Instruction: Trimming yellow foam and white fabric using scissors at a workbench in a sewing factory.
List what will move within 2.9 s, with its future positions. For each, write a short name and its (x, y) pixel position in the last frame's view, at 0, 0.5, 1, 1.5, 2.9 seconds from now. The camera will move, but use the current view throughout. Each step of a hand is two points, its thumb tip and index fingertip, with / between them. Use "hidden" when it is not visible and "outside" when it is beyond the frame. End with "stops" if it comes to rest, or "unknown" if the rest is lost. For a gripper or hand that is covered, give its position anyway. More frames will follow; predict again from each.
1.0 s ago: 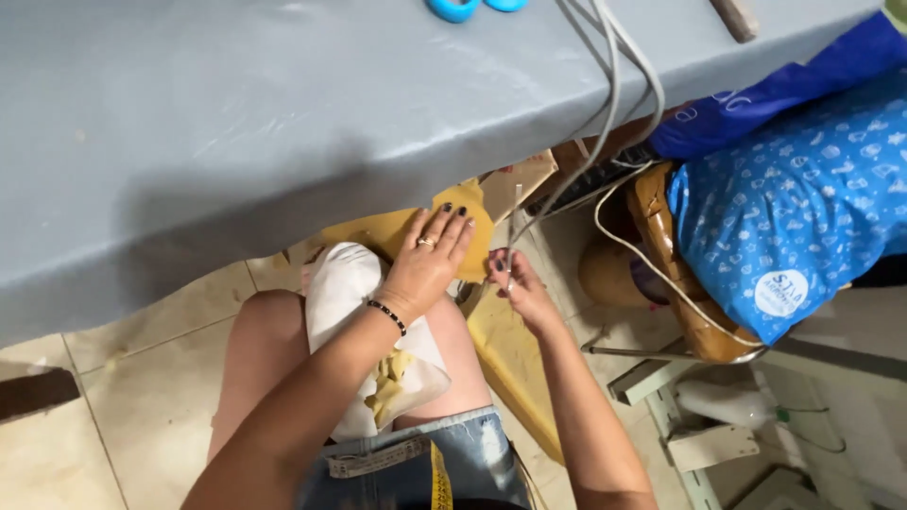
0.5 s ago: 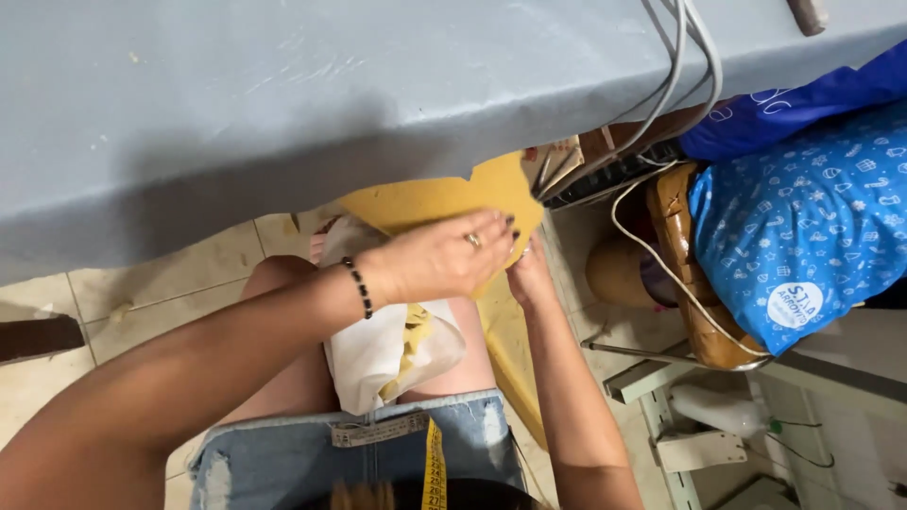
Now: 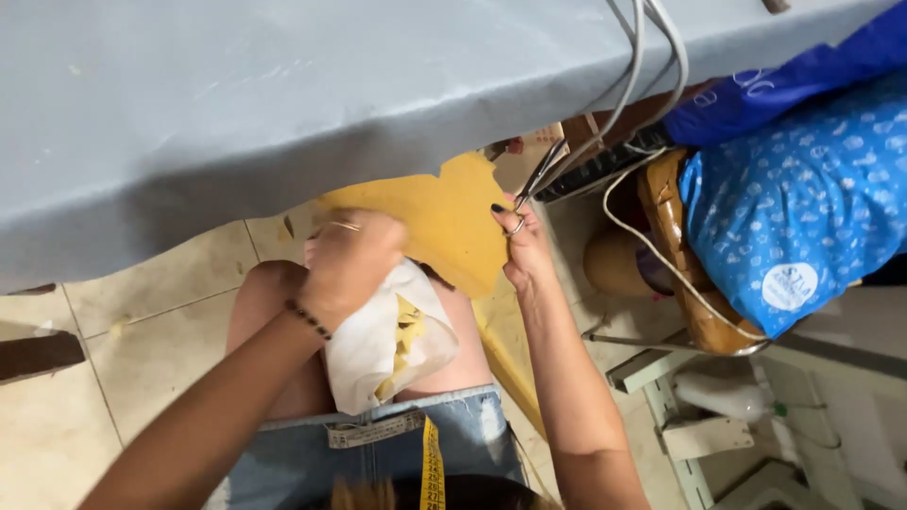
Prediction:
yellow foam sheet: (422, 220) (389, 246) (250, 282) (321, 258) (356, 232)
metal scissors: (527, 193) (494, 217) (496, 256) (484, 226) (498, 264)
left hand: (407, 241)/(398, 237) (316, 165)/(304, 156) (298, 186)/(293, 174) (320, 212)/(311, 212) (394, 240)/(372, 168)
right hand: (495, 206)/(501, 193) (465, 244)/(463, 233) (483, 286)/(478, 266) (474, 250)/(467, 251) (481, 286)/(479, 300)

